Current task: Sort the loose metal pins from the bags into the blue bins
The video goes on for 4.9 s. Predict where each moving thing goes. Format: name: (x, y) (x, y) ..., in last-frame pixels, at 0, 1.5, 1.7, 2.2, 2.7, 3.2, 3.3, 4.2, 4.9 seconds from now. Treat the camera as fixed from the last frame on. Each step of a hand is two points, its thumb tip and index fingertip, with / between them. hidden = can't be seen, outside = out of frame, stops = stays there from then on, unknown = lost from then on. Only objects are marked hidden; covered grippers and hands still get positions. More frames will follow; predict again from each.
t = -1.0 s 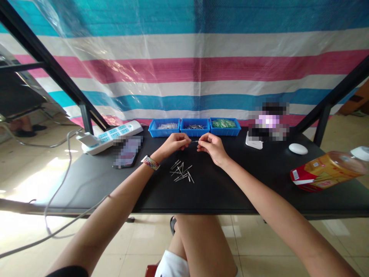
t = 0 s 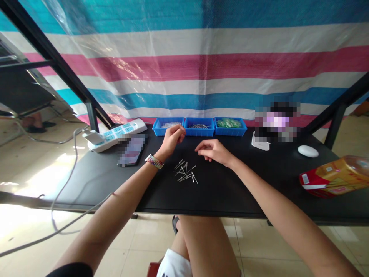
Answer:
left hand: (185, 131)/(183, 134) (198, 137)/(193, 143) (198, 139)/(192, 145) (198, 141)/(192, 141) (189, 136)/(186, 134) (187, 134)/(185, 133) (187, 134)/(185, 133) (199, 141)/(193, 149) (196, 140)/(193, 145)
right hand: (198, 153)/(196, 152) (202, 141)/(206, 141) (202, 142)/(205, 142) (201, 144)/(204, 143) (200, 143)/(203, 143) (194, 157)/(193, 157) (191, 164)/(187, 164) (200, 145)/(203, 143) (202, 141)/(205, 141)

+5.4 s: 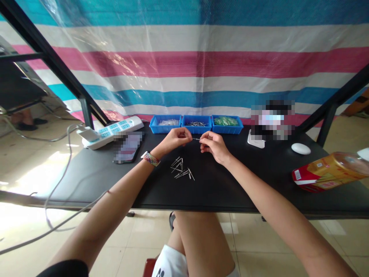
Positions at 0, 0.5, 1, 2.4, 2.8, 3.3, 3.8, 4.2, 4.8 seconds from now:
thin metal pin: hidden hidden hidden (175, 161) (175, 161) (175, 161) (175, 161) (183, 158) (193, 135)
left hand: (193, 140)/(189, 140) (184, 131)/(185, 129) (184, 131)/(185, 130) (196, 140)/(190, 140) (194, 137)/(187, 143) (192, 138)/(188, 136) (182, 130)/(182, 127) (186, 133)/(186, 133) (191, 132)/(183, 141)
right hand: (198, 141)/(201, 140) (196, 143)/(195, 142) (189, 159)/(183, 162) (197, 140)/(200, 140) (195, 142)/(199, 141) (197, 139)/(201, 139) (186, 155)/(182, 155) (189, 158)/(188, 160) (194, 139)/(198, 139)

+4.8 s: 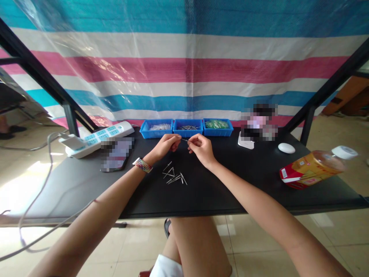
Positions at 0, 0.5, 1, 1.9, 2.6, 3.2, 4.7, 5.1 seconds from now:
thin metal pin: (167, 166) (167, 166) (167, 166) (167, 166) (181, 146) (184, 142) (182, 145) (187, 126)
left hand: (183, 137)/(175, 146) (181, 143)/(180, 147) (181, 143)/(180, 145) (176, 139)/(176, 143) (179, 140)/(177, 147) (182, 144)/(179, 144) (181, 145)/(177, 145) (176, 142)/(175, 141)
right hand: (186, 143)/(190, 143) (189, 141)/(191, 142) (188, 143)/(190, 142) (180, 155)/(177, 154) (184, 147)/(184, 148) (187, 143)/(189, 143) (187, 147)/(190, 146) (196, 130)/(195, 126)

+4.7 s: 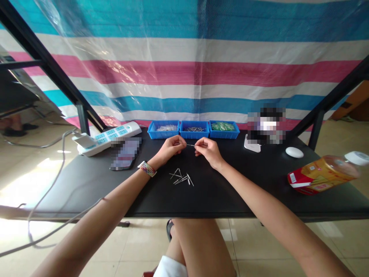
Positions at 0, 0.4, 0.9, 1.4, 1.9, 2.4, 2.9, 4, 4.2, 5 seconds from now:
thin metal pin: (191, 145) (196, 127) hidden hidden hidden hidden hidden hidden hidden hidden
thin metal pin: (174, 174) (174, 174) (174, 174) (174, 174) (179, 161) (189, 143) (189, 143) hidden hidden hidden
thin metal pin: (180, 172) (180, 172) (182, 171) (184, 169) (187, 166) (181, 168) (181, 168) (181, 168) (177, 170) (185, 160)
right hand: (194, 148)/(197, 147) (204, 132)/(202, 128) (179, 168)/(175, 168) (182, 166)/(179, 168) (186, 160)/(186, 161) (192, 145)/(194, 145) (193, 144)/(196, 143) (187, 154)/(186, 154) (179, 171)/(177, 170) (188, 161)/(185, 163)

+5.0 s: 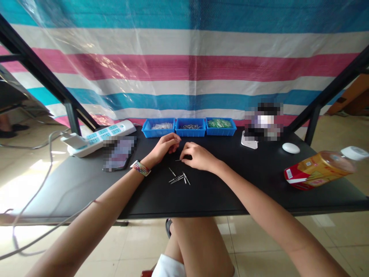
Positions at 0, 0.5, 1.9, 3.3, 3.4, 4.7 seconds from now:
thin metal pin: (179, 160) (184, 147) (192, 124) hidden hidden hidden
thin metal pin: (172, 172) (172, 172) (172, 172) (185, 142) stops
right hand: (184, 160)/(181, 161) (184, 149)/(187, 147) (196, 131)/(196, 129) (186, 143)/(188, 143) (186, 143)/(189, 142) (188, 143)/(191, 142)

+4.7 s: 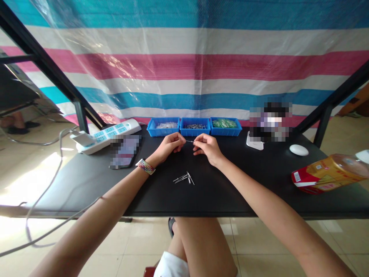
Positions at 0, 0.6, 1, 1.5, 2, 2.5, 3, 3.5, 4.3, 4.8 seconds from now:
thin metal pin: (191, 178) (191, 178) (190, 179) (200, 172) (205, 166) (192, 146) stops
left hand: (187, 142)/(183, 143) (184, 140)/(182, 142) (185, 141)/(183, 143) (185, 142)/(183, 143) (186, 143)/(184, 145) (189, 143)/(189, 153) (189, 144)/(185, 146) stops
right hand: (192, 143)/(196, 142) (189, 164)/(194, 162) (190, 174)/(192, 171) (198, 169)/(196, 168) (200, 166)/(197, 165) (194, 140)/(196, 140) stops

